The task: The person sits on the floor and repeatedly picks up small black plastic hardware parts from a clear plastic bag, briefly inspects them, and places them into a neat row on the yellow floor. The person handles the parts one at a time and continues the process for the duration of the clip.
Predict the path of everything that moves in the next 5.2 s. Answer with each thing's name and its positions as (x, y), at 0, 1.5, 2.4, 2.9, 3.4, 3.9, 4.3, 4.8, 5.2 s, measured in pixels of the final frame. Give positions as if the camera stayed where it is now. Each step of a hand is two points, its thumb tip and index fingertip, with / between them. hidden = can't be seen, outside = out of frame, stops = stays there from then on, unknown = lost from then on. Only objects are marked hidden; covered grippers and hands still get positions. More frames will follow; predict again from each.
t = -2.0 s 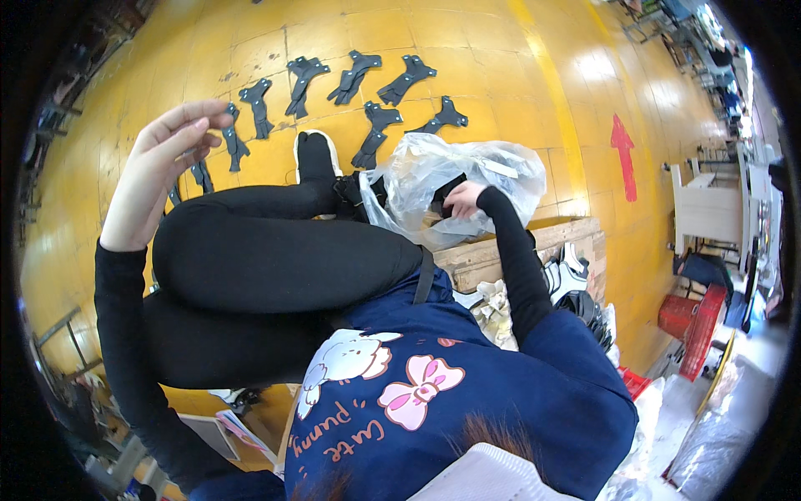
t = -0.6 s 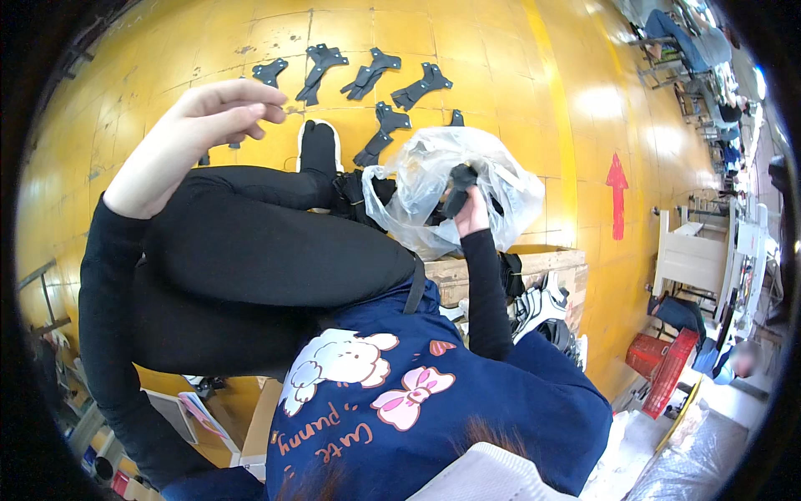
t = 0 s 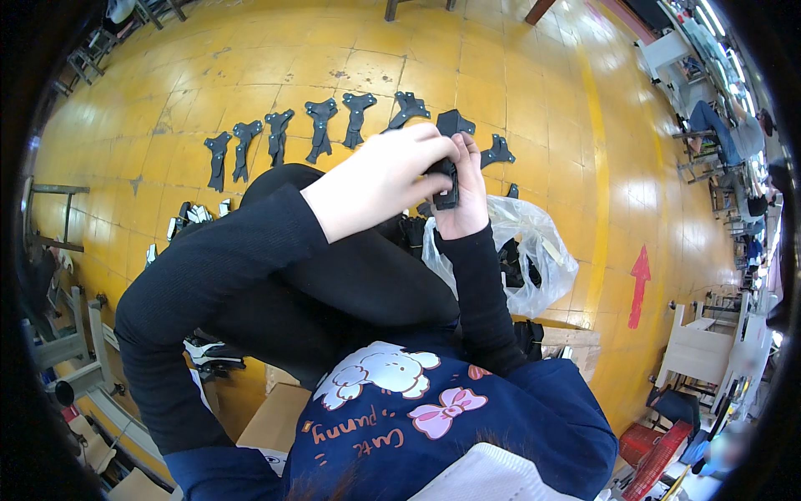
rubber-banded bundle of black straps: hidden hidden hidden hidden hidden (513, 281) (518, 287) (523, 235) (455, 199)
left hand: (438, 181)/(455, 151) (404, 151)/(411, 154) (410, 169)/(418, 167) (407, 168)/(416, 165) (401, 168)/(409, 168) (396, 171)/(403, 171) (399, 174)/(408, 169) (423, 208)/(437, 186) (458, 173)/(449, 188)
right hand: (456, 144)/(459, 136) (508, 257)/(513, 251) (517, 261)/(511, 254) (509, 278)/(511, 265) (535, 270)/(536, 272) (505, 284)/(509, 271) (518, 283)/(530, 277) (546, 236)/(540, 237) (473, 186)/(451, 184)

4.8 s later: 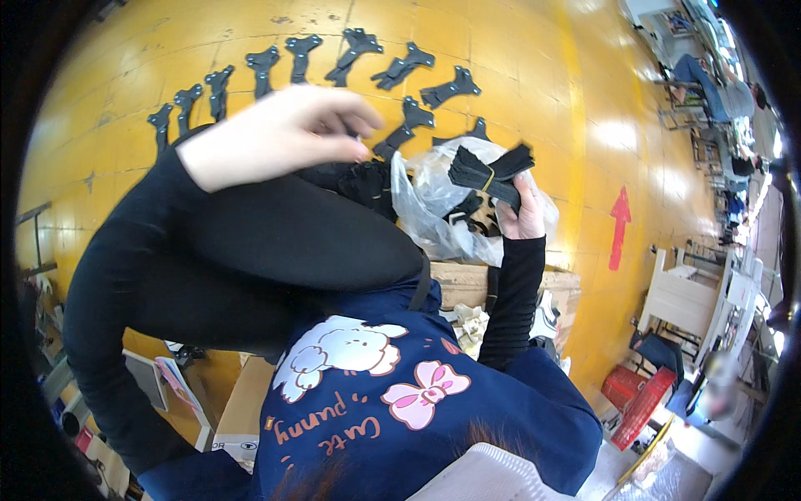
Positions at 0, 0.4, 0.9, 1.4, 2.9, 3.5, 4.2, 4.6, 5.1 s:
clear plastic bag: (463, 207) (463, 207) (463, 207) (463, 207) (489, 211) (498, 208) stops
rubber-banded bundle of black straps: (491, 174) (399, 137) (413, 151) (411, 87) hidden hidden hidden hidden hidden
rubber-banded bundle of black straps: hidden hidden hidden hidden hidden hidden (490, 209) (447, 186) (298, 86)
left hand: (356, 151)/(374, 123) (391, 102)/(384, 123) (391, 102)/(402, 124) (377, 85)/(398, 10) (292, 32)/(310, 28) (292, 49)/(306, 49) (293, 52)/(304, 53) (356, 138)/(377, 116) (376, 77)/(387, 66)
right hand: (518, 174)/(511, 176) (425, 120)/(397, 119) (424, 115)/(385, 112) (438, 132)/(451, 106) (517, 200)/(524, 202) (506, 206)/(515, 205) (497, 204)/(498, 213) (457, 175)/(443, 169) (387, 98)/(343, 95)

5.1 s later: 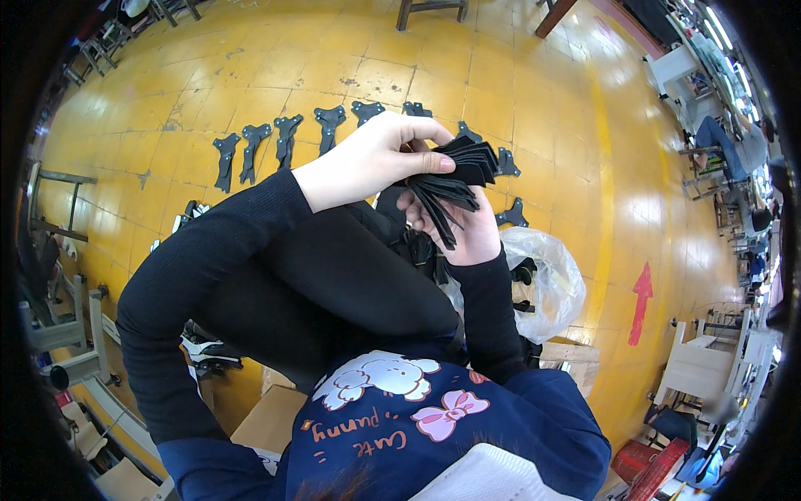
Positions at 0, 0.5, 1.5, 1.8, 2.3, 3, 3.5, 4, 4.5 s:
rubber-banded bundle of black straps: (448, 183) (436, 171) (467, 215) (455, 251) (463, 263) (463, 263) (463, 263) hidden hidden
bundle of long black straps: hidden hidden hidden hidden hidden hidden (499, 309) (490, 234) (472, 191)
left hand: (450, 164)/(456, 154) (459, 159)/(469, 130) (391, 100)/(403, 93) (400, 131)/(405, 121) (397, 151)/(403, 152) (396, 159)/(402, 160) (399, 155)/(401, 156) (438, 229)/(451, 200) (451, 186)/(447, 197)
right hand: (453, 179)/(419, 172) (459, 188)/(483, 156) (440, 227)/(460, 209) (415, 271)/(429, 247) (475, 314)/(478, 308) (483, 312)/(490, 314) (489, 305)/(503, 310) (498, 226)/(501, 222) (502, 156)/(469, 164)

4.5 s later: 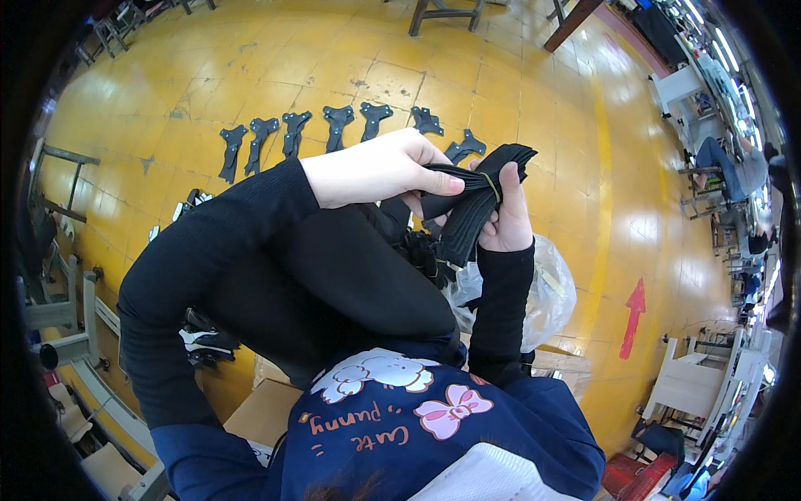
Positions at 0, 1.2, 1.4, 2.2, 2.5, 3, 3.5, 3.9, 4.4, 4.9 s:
clear plastic bag: (526, 292) (526, 292) (526, 292) (526, 292) (526, 292) (500, 285) (504, 284) (504, 281) (514, 279) (514, 283)
bundle of long black straps: (478, 194) (481, 187) (492, 216) (429, 257) (434, 264) hidden hidden hidden hidden hidden
rubber-banded bundle of black straps: hidden hidden hidden hidden hidden hidden (464, 287) (466, 302) (511, 294) (459, 286)
left hand: (461, 187)/(455, 198) (449, 157)/(466, 130) (423, 97)/(438, 85) (376, 65)/(392, 56) (412, 110)/(418, 102) (453, 274)/(457, 256) (453, 265)/(457, 258) (457, 269)/(470, 255) (498, 299)/(519, 289) (479, 244)/(470, 233)
right hand: (509, 163)/(477, 168) (471, 192)/(482, 180) (488, 207)/(494, 211) (434, 268)/(454, 254) (485, 291)/(491, 291) (432, 292)/(434, 275) (467, 289)/(466, 303) (474, 296)/(464, 299) (525, 292)/(508, 306) (448, 300)/(454, 308)

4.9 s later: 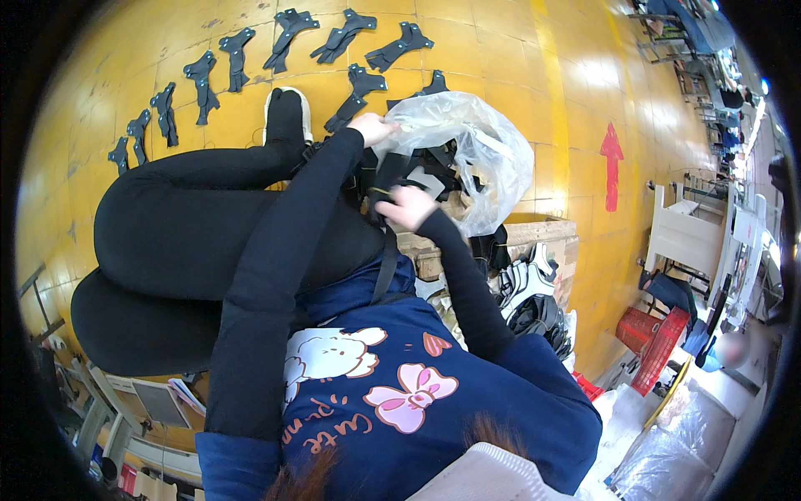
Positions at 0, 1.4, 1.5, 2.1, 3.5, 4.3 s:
clear plastic bag: (453, 159) (473, 178) (477, 179) (438, 181) (462, 156) (462, 156)
bundle of black straps with white label: hidden hidden hidden hidden (454, 208) (439, 276)
left hand: (395, 128)/(383, 118) (399, 151)/(401, 151) (394, 157)/(397, 158) (362, 108)/(367, 100) (451, 218)/(460, 190) (421, 210)/(425, 194)
right hand: (377, 205)/(392, 210) (459, 199)/(466, 190) (437, 198)/(442, 189) (458, 227)/(449, 213) (475, 216)/(462, 240) (465, 262)/(468, 273)

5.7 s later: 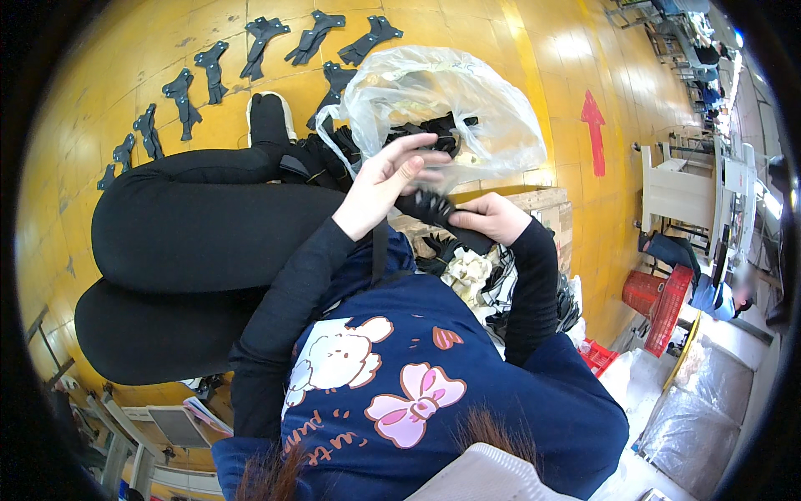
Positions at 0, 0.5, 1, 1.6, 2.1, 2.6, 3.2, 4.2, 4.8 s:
clear plastic bag: (432, 119) (432, 119) (430, 132) (422, 155) (406, 139) (416, 149) (414, 145) (436, 147) (422, 148)
bundle of black straps: (444, 218) (482, 232) hidden hidden hidden hidden hidden (474, 210) hidden
single black strap: hidden hidden hidden hidden hidden (436, 162) (414, 163) hidden hidden
left hand: (422, 159)/(434, 143) (141, 255)/(144, 230) (188, 283)/(194, 248) (420, 148)/(425, 140) (341, 143)/(359, 118) (357, 170)/(376, 133) (363, 169)/(381, 133) (381, 129)/(403, 91) (365, 209)/(370, 198)
right hand: (452, 220)/(452, 226) (470, 246)/(487, 240) (439, 188)/(446, 176) (436, 164)/(435, 147) (398, 146)/(392, 131) (418, 143)/(427, 160) (401, 157)/(406, 168) (487, 105)/(497, 110) (430, 178)/(441, 141)

